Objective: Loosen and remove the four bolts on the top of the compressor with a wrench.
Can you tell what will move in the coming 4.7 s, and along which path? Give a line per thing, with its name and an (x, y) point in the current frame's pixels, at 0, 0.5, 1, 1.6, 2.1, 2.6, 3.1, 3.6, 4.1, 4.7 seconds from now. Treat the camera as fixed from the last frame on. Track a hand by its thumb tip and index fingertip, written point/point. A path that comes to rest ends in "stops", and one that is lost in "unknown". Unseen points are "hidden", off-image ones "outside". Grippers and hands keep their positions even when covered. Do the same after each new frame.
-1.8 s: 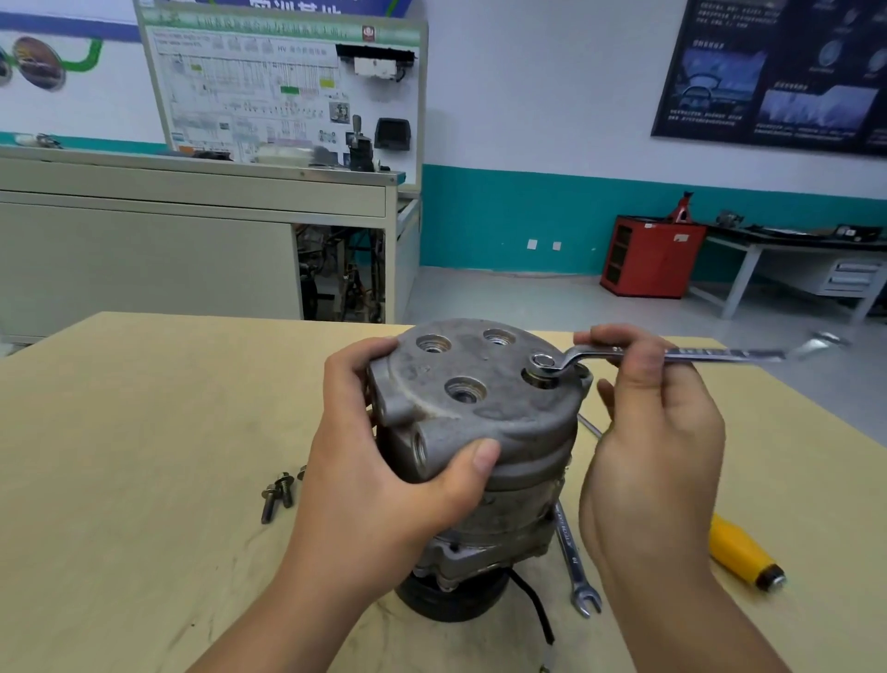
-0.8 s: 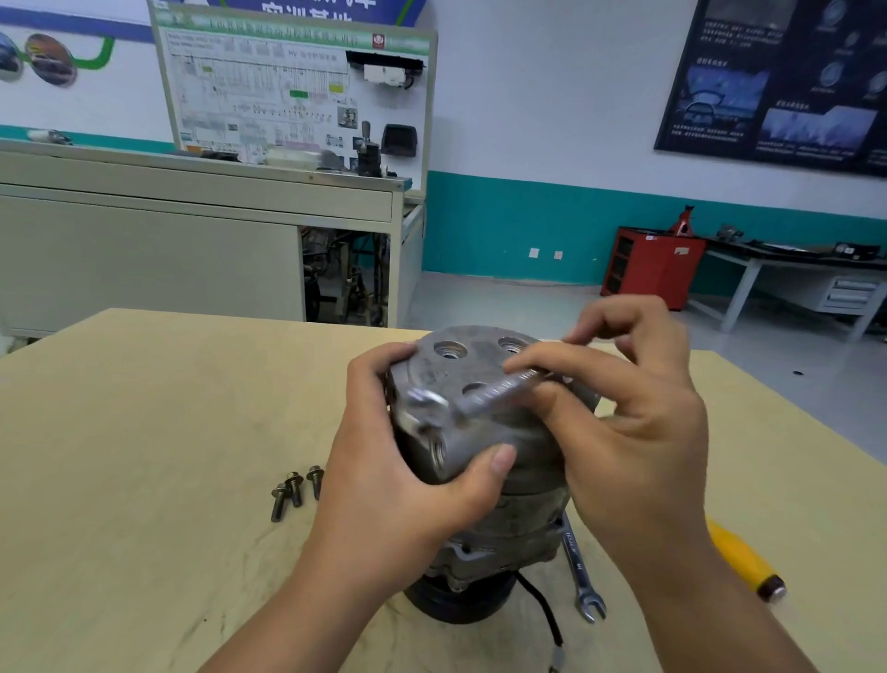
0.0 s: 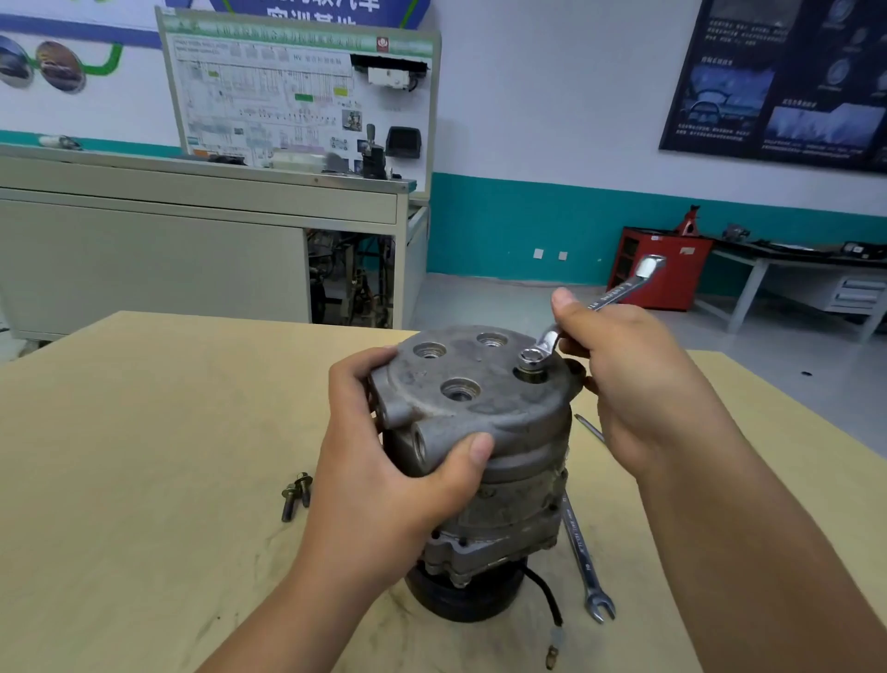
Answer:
grey metal compressor with black pulley: (478, 469) (497, 471) (495, 470) (497, 470) (499, 471) (491, 477) stops
chrome double ring wrench: (593, 308) (484, 304) (578, 413) (629, 319) (622, 335) (658, 331) (654, 350) (646, 373) (658, 389) (679, 419)
dark flanged bolt: (531, 365) hidden hidden (561, 376) (572, 372) (567, 358) (563, 345) (305, 453) (270, 517) (276, 516)
left hand: (490, 458)/(416, 349) (526, 467)/(450, 348) (527, 472)/(449, 346) (522, 475)/(446, 348) (542, 455)/(514, 336) (600, 360)/(592, 342) (567, 318)/(573, 313) (309, 423)/(305, 436) (278, 484)/(258, 499) (251, 445)/(242, 426)
right hand: (547, 285)/(556, 332) (454, 314)/(498, 352) (557, 373)/(537, 369) (627, 298)/(615, 291) (615, 317)/(620, 316) (649, 313)/(650, 312) (639, 331)/(643, 332) (633, 349)/(638, 347) (639, 365)/(641, 357) (663, 388)/(636, 381)

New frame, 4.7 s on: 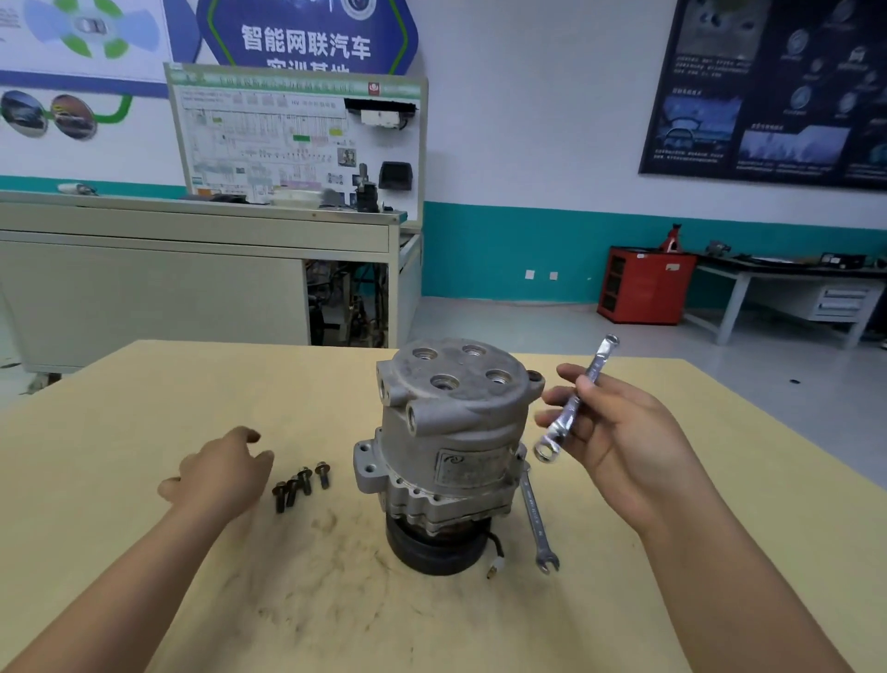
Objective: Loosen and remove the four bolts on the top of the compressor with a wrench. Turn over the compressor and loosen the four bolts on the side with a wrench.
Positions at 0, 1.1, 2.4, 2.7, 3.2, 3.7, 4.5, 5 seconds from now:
grey metal compressor with black pulley: (449, 455) (449, 455) (445, 451) (452, 466) (467, 479) (458, 493) stops
chrome double ring wrench: (578, 397) (581, 560) stops
left hand: (260, 444)/(252, 429) (456, 551)/(367, 403) (434, 466)/(368, 391) (429, 489)/(374, 397) (447, 521)/(393, 387) (436, 470)/(416, 430) (400, 474)/(380, 497) (403, 468)/(370, 495)
right hand: (575, 377)/(553, 372) (489, 535)/(545, 398) (465, 480)/(522, 384) (479, 478)/(531, 390) (499, 491)/(542, 395) (476, 473)/(492, 406) (504, 484)/(529, 507) (493, 477)/(539, 511)

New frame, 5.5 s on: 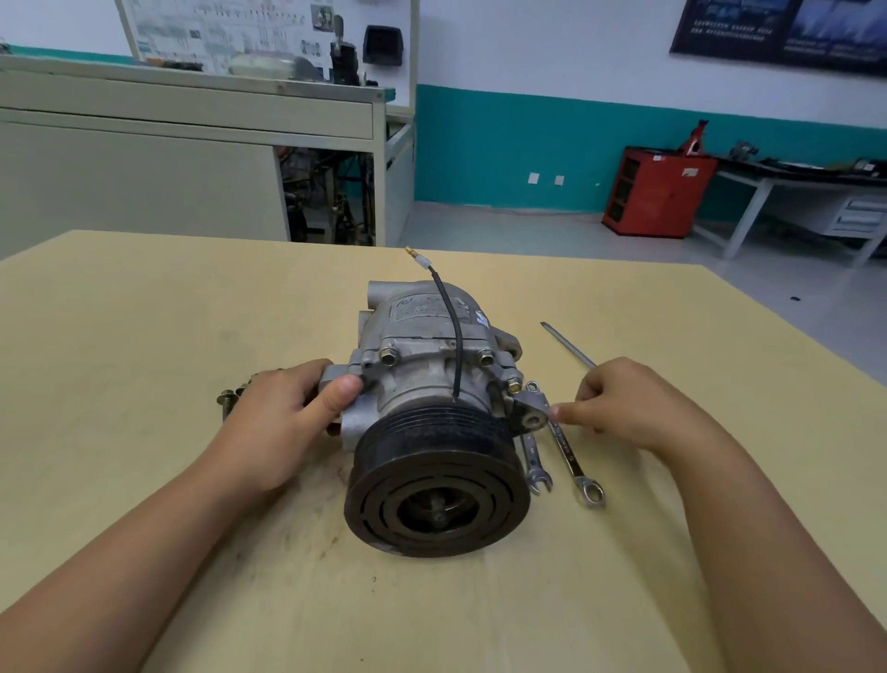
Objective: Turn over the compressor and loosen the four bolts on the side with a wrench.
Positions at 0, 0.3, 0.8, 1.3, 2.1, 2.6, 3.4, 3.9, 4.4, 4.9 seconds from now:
chrome double ring wrench: (561, 443) (571, 442) (586, 346) (607, 307) (542, 251) (526, 260) (578, 271) (470, 270) (378, 370) (380, 389)
left hand: (352, 376)/(321, 409) (359, 378)/(324, 411) (356, 378)/(321, 411) (351, 379)/(319, 410) (353, 380)/(321, 410) (353, 378)/(320, 409) (354, 379)/(328, 404) (350, 378)/(330, 402) (248, 275)/(311, 296) (349, 382)/(325, 402)
right hand: (544, 411)/(584, 422) (553, 436)/(592, 432) (576, 337)/(569, 353) (603, 293)/(586, 309) (508, 251)/(504, 282) (496, 272)/(492, 300) (574, 253)/(550, 288) (447, 280)/(455, 319) (351, 382)/(386, 384) (369, 375)/(370, 366)

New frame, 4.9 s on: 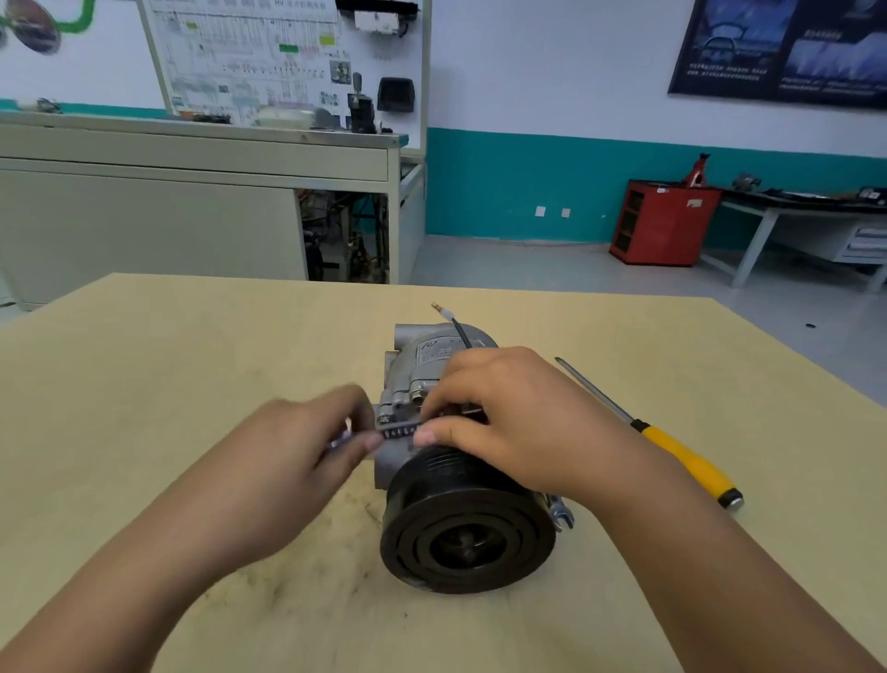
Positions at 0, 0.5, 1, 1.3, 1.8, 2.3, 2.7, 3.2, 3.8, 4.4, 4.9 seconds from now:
chrome double ring wrench: (413, 429) (635, 407) (587, 434) (581, 438) (538, 327) (606, 415) (592, 422) (541, 322) (621, 387) (604, 395) (486, 336)
left hand: (385, 423)/(363, 442) (419, 334)/(436, 338) (461, 377)/(491, 357) (455, 383)/(484, 361) (444, 379)/(473, 347) (437, 380)/(465, 348) stops
right hand: (404, 416)/(402, 407) (634, 387)/(616, 390) (575, 418)/(569, 421) (569, 417)/(569, 422) (507, 345)/(499, 353) (598, 398)/(587, 402) (586, 405)/(580, 411) (515, 347)/(508, 352) (613, 372)/(599, 374) (596, 381)/(578, 383) (478, 359)/(470, 378)

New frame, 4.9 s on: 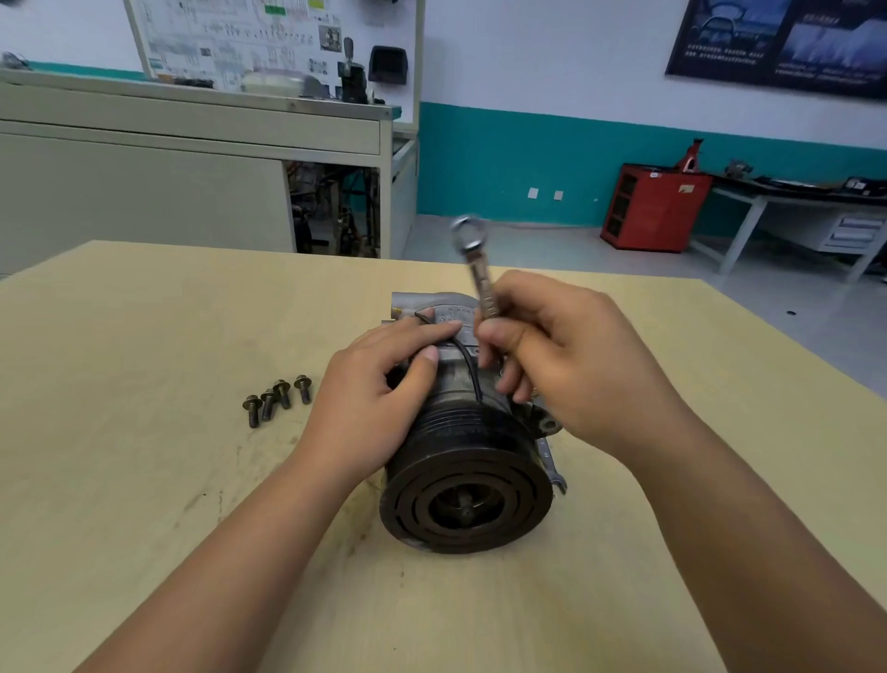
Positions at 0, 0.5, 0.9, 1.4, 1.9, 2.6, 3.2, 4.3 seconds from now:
chrome double ring wrench: (488, 298) (611, 359) (590, 385) (524, 289) (656, 318) (609, 336) (432, 341) hidden
right hand: (479, 323)/(472, 339) (608, 344)/(595, 347) (585, 366)/(575, 367) (504, 312)/(494, 324) (653, 300)/(642, 306) (592, 326)/(575, 334) (445, 346)/(414, 350) (530, 430)/(553, 435)

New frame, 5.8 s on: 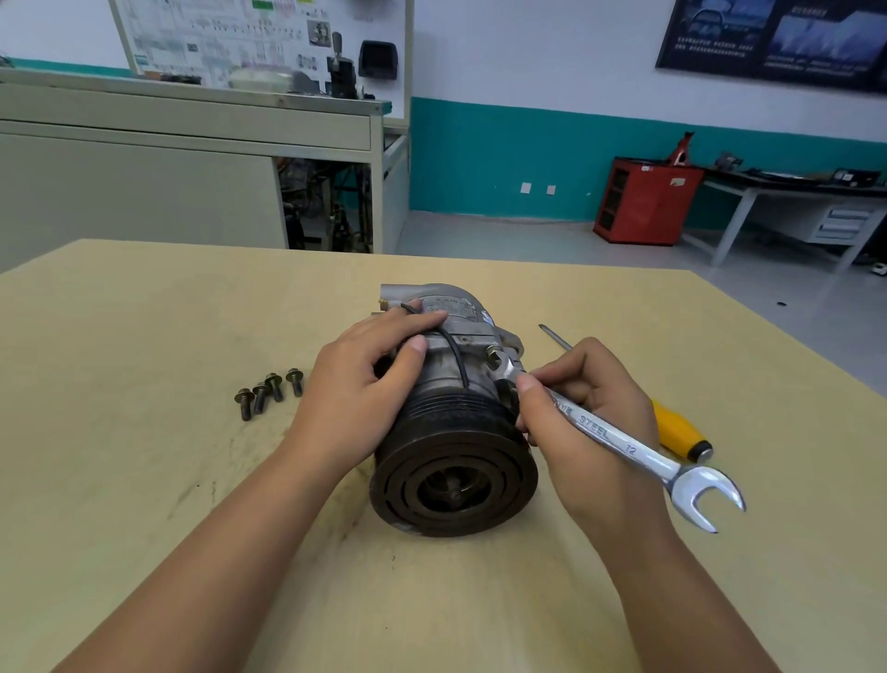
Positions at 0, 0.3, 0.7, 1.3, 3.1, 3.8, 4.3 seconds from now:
chrome open-end wrench: (610, 437) (598, 442) (590, 444) (580, 450) (579, 402) (548, 433) (520, 461)
left hand: (425, 339)/(455, 307) (420, 339)/(447, 308) (420, 338)/(446, 310) (420, 336)/(447, 308) (475, 335)/(496, 309) unknown
right hand: (517, 377)/(532, 393) (516, 370)/(529, 389) (513, 376)/(526, 393) (509, 379)/(521, 399) (496, 362)/(506, 358) unknown

